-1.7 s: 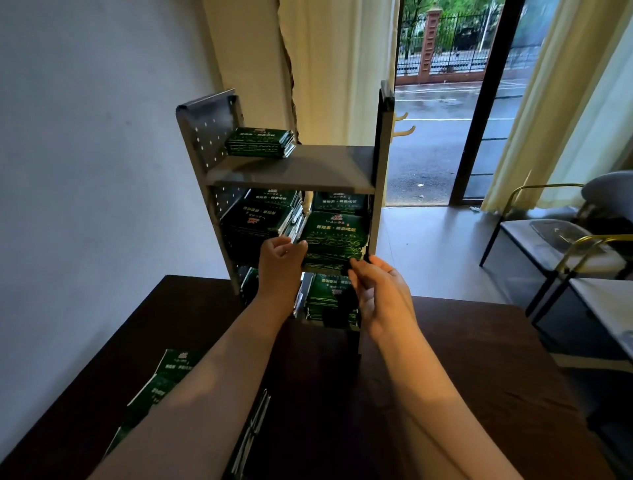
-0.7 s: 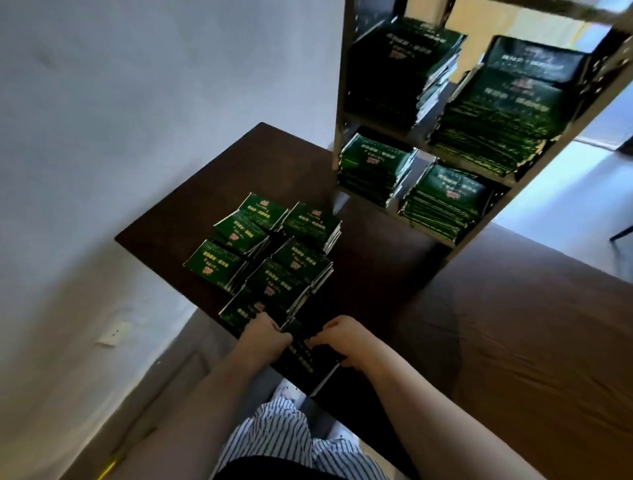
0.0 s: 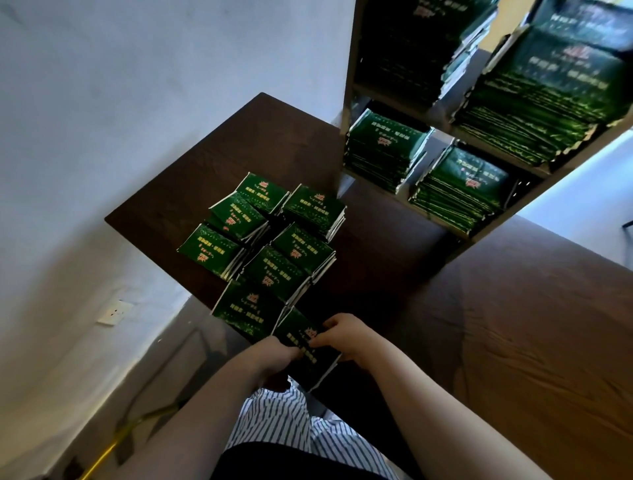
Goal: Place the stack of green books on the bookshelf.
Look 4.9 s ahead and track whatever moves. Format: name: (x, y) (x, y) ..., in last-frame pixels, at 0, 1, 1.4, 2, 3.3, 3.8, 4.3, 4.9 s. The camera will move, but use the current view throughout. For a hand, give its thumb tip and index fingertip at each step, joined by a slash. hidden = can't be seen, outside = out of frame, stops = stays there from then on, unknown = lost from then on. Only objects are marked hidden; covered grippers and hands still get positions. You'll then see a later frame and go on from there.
stack of green packets: (305, 346) (356, 307) (360, 312) (391, 258) outside outside outside outside
left hand: (302, 352)/(299, 360) (338, 314)/(335, 268) (345, 312)/(343, 289) (351, 260)/(369, 230) outside outside outside outside
right hand: (307, 343)/(322, 325) (365, 328)/(366, 293) (370, 323)/(368, 302) (406, 276)/(416, 248) outside outside outside outside

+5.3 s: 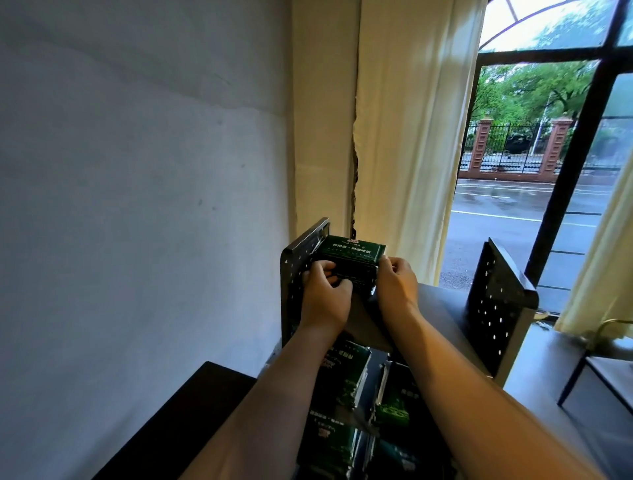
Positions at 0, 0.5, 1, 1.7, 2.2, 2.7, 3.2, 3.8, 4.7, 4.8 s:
stack of green packets: hidden hidden hidden outside outside outside (204, 453) (274, 354) (421, 313) (422, 312)
left hand: (343, 280)/(335, 263) (345, 282)/(344, 269) (314, 335)/(319, 334) outside outside outside (197, 441)/(182, 430) (261, 321)/(242, 296) (404, 294)/(395, 280) (406, 292)/(392, 276)
right hand: (382, 257)/(374, 264) (384, 254)/(384, 259) (331, 317)/(321, 311) outside outside outside (231, 447)/(238, 453) (332, 335)/(328, 347) (427, 322)/(425, 322) (426, 328)/(429, 323)

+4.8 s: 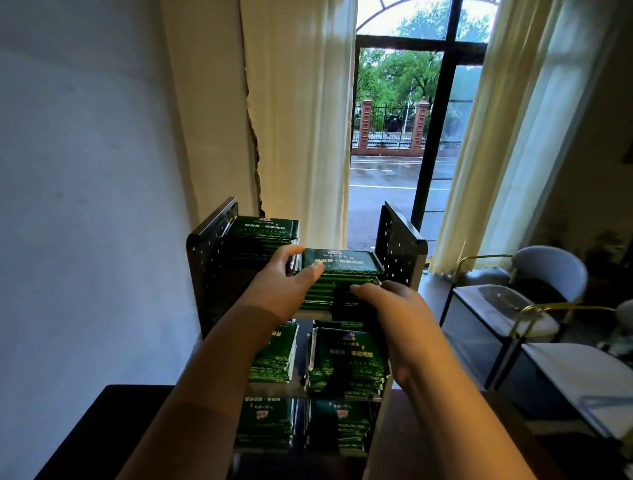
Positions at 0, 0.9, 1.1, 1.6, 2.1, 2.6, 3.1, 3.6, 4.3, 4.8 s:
stack of green packets: (341, 274) (352, 254) (353, 248) stops
stack of green packets: outside outside outside outside outside outside outside outside outside (159, 445)
left hand: (324, 259)/(309, 246) (340, 253)/(318, 242) (343, 248)/(320, 236) (337, 255)/(319, 243) (214, 360)/(224, 357) outside outside outside outside/(98, 479) (134, 465)/(131, 432)
right hand: (346, 288)/(347, 283) (347, 274)/(352, 271) (348, 263)/(354, 264) (342, 269)/(353, 265) (201, 372)/(197, 381) outside outside outside outside/(154, 455) (202, 451)/(191, 422)

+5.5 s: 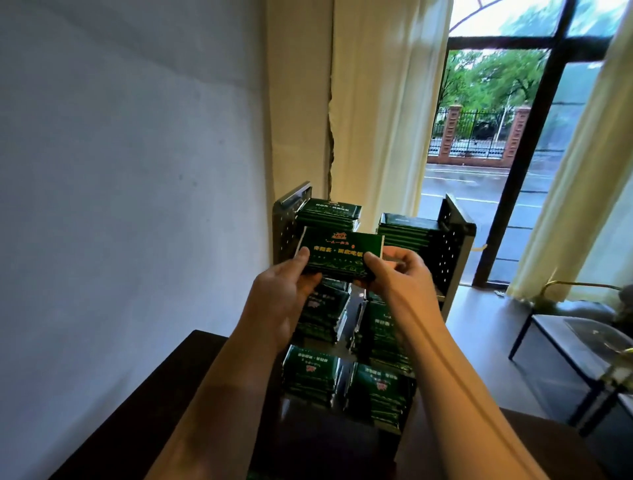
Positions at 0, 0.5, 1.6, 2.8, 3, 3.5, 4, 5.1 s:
stack of green packets: (339, 253) (342, 210) (330, 204) hidden hidden hidden hidden (331, 200)
stack of green packets: hidden hidden hidden outside outside (182, 478) (182, 467) (250, 316)
left hand: (306, 250)/(314, 258) (324, 203)/(324, 202) (327, 221)/(327, 214) outside/(147, 469) outside outside/(169, 464) (172, 471)/(172, 445) (232, 325)/(231, 309)
right hand: (367, 255)/(378, 253) (363, 200)/(374, 204) (345, 221)/(344, 225) outside/(212, 451) outside/(212, 458) outside/(202, 467) (197, 477)/(199, 456) (267, 335)/(272, 309)

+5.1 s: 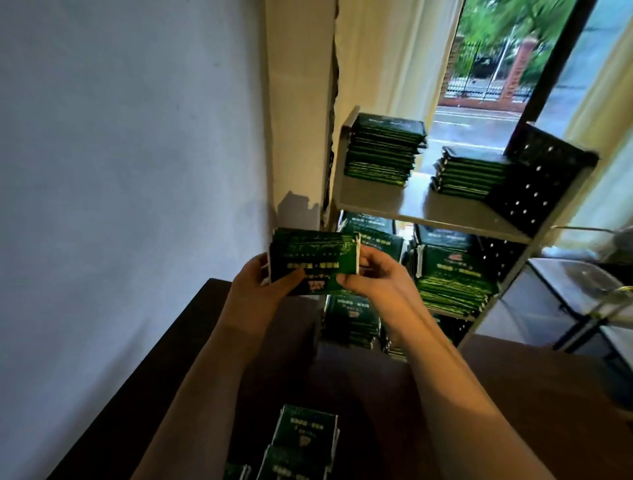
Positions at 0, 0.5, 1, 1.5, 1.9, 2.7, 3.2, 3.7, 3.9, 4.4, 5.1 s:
stack of green packets: (315, 262) (414, 199) (393, 194) (387, 187) (391, 190) stops
stack of green packets: (307, 432) (307, 432) (307, 432) (307, 432) (307, 432) (308, 428) (304, 415) (307, 398) (307, 404) (306, 374) (352, 272)
left hand: (300, 272)/(292, 255) (393, 195)/(392, 198) (395, 197)/(388, 195) (390, 184)/(380, 179) (366, 206)/(363, 203) (299, 424)/(287, 397) (299, 417)/(296, 413) (293, 410)/(295, 377) (292, 415)/(295, 382) (290, 390)/(287, 352) (327, 292)/(311, 249)
right hand: (338, 282)/(340, 254) (458, 197)/(471, 196) (439, 178)/(447, 191) (427, 173)/(426, 186) (445, 198)/(440, 203) (324, 424)/(341, 430) (318, 426)/(325, 423) (316, 419)/(331, 387) (319, 427)/(330, 399) (325, 396)/(331, 375) (384, 303)/(396, 278)

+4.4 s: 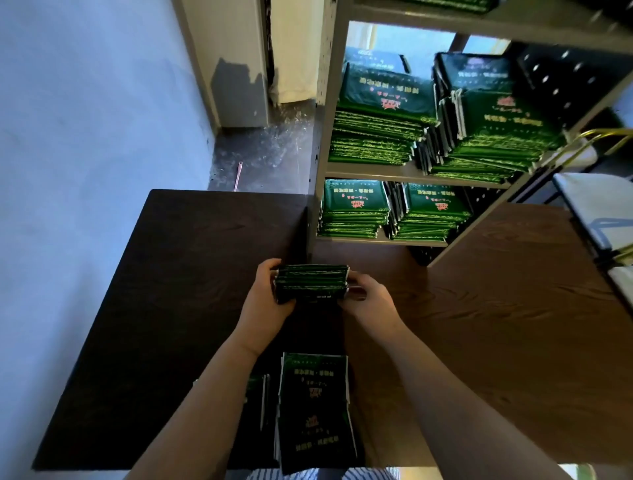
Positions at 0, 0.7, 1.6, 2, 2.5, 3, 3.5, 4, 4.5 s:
stack of green packets: (311, 282) (428, 137) outside outside outside outside hidden hidden hidden
stack of green packets: (314, 379) (314, 379) (314, 379) (314, 379) (314, 379) (314, 379) (316, 383) (316, 378) (329, 334)
left hand: (296, 302)/(282, 263) (355, 181)/(328, 103) outside outside outside (424, 129)/(410, 109) (313, 372)/(314, 325) (306, 393)/(296, 349) (311, 350)/(315, 317)
right hand: (336, 300)/(337, 276) (442, 184)/(469, 139) outside outside outside (440, 118)/(445, 144) (341, 368)/(343, 346) (334, 380)/(338, 366) (338, 347)/(339, 315)

